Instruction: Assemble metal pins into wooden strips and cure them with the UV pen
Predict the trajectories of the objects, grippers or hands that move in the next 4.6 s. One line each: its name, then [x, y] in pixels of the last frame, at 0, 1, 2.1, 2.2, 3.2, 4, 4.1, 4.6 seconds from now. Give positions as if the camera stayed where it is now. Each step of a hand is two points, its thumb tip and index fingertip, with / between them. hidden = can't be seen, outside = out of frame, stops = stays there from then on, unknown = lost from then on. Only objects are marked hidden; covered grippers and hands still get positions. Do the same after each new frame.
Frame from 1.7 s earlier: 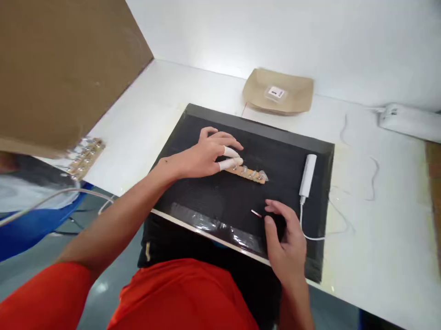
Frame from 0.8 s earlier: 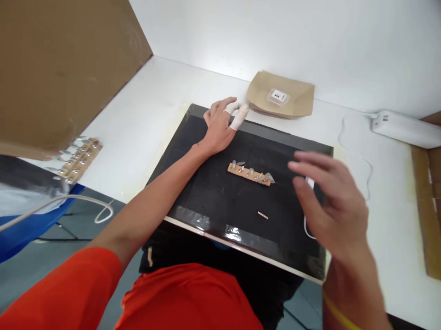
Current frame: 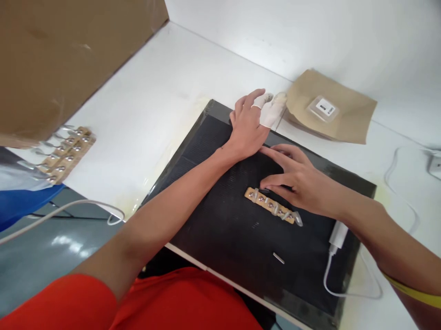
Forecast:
clear plastic nail tip: [265, 190] [294, 187] [294, 187] [294, 187] [294, 187] [324, 193] stops
left hand: [280, 97]/[276, 98] [282, 99]/[280, 98] [284, 95]/[281, 103] [285, 96]/[281, 105] [289, 97]/[276, 106] [296, 98]/[275, 109] [293, 99]/[276, 108] [291, 101]/[275, 106]
right hand: [268, 183]/[260, 187] [298, 197]/[301, 201] [307, 188]/[299, 181] [302, 187]/[296, 182] [335, 210]/[330, 204] [330, 193]/[313, 186] [327, 192]/[311, 188] [325, 195]/[318, 189]

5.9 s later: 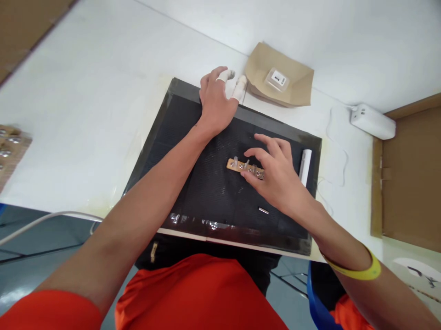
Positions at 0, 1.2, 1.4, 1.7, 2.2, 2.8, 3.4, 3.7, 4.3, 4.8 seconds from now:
left hand: [244, 84]/[240, 79] [241, 83]/[240, 76] [242, 84]/[241, 77] [242, 84]/[241, 77] [243, 90]/[244, 76] [243, 91]/[244, 76] [245, 89]/[246, 76] [247, 88]/[250, 74] [245, 90]/[246, 78] [244, 87]/[244, 78]
right hand: [245, 168]/[244, 158] [246, 171]/[242, 160] [246, 171]/[242, 161] [246, 169]/[243, 162] [244, 168]/[241, 164] [246, 170]/[250, 156] [251, 172]/[252, 166] [252, 172]/[252, 165] [254, 176]/[255, 165] [250, 174]/[250, 165]

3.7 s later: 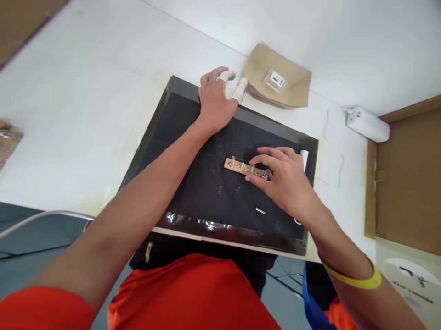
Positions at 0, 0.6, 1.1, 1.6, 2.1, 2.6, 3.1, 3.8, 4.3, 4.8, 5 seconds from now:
clear plastic nail tip: [243, 164] [243, 164] [243, 164] [243, 164] [243, 164] [242, 164] [241, 152] [242, 152] stops
left hand: [246, 88]/[249, 74] [243, 90]/[245, 78] [242, 88]/[243, 78] [241, 88]/[244, 81] [242, 91]/[246, 76] [244, 91]/[249, 75] [247, 87]/[246, 84] [242, 84]/[244, 83] stops
right hand: [249, 172]/[249, 165] [251, 176]/[252, 165] [247, 174]/[247, 165] [246, 172]/[249, 166] [244, 178]/[251, 163] [240, 177]/[242, 165] [239, 175]/[242, 158] [248, 154]/[233, 151] [254, 151]/[244, 147] [244, 154]/[243, 149] [251, 151]/[242, 149]

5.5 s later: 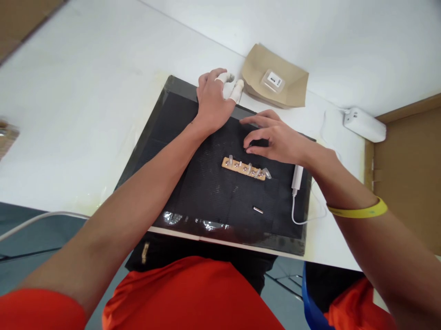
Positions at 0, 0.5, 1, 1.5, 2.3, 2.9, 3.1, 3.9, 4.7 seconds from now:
clear plastic nail tip: [247, 147] [250, 138] [249, 139] [252, 164] [241, 163] [247, 157] stops
clear plastic nail tip: [230, 159] [230, 159] [230, 159] [230, 159] [230, 159] [230, 159] [230, 159] hidden [249, 153]
right hand: [247, 148]/[244, 150] [266, 145]/[259, 144] [251, 143]/[245, 137] [252, 167]/[253, 159] [239, 170]/[240, 159] [239, 170]/[240, 161] [244, 164]/[245, 158] [252, 150]/[236, 161] [257, 152]/[240, 150]

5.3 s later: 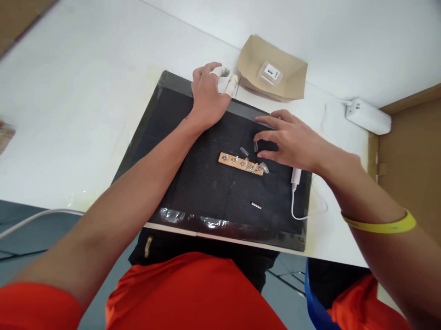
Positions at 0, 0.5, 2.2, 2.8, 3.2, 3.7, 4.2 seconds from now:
clear plastic nail tip: [256, 146] [256, 145] [224, 154] [224, 154] [224, 154] hidden hidden
right hand: [258, 151]/[252, 142] [256, 150]/[256, 142] [231, 166]/[222, 145] [262, 169]/[264, 146] [256, 240]/[257, 236] [270, 236]/[267, 233] [274, 224]/[271, 221]

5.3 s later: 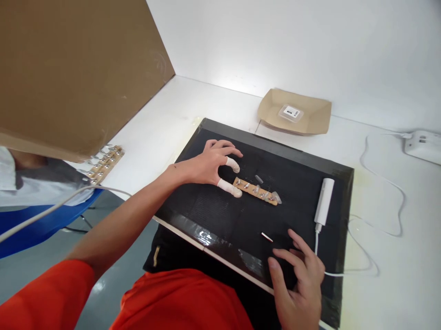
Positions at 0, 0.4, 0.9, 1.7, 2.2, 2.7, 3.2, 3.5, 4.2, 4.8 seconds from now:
clear plastic nail tip: hidden hidden [232, 182] [232, 182] [217, 193] [219, 190] [216, 190] [213, 200] [208, 188] [210, 186]
left hand: [237, 196]/[238, 177] [241, 198]/[243, 183] [230, 192]/[228, 179] [230, 186]/[235, 180] [216, 201]/[217, 195] [224, 204]/[224, 180] [216, 195]/[215, 188] [211, 200]/[213, 185] [208, 206]/[210, 182] [210, 194]/[213, 184]

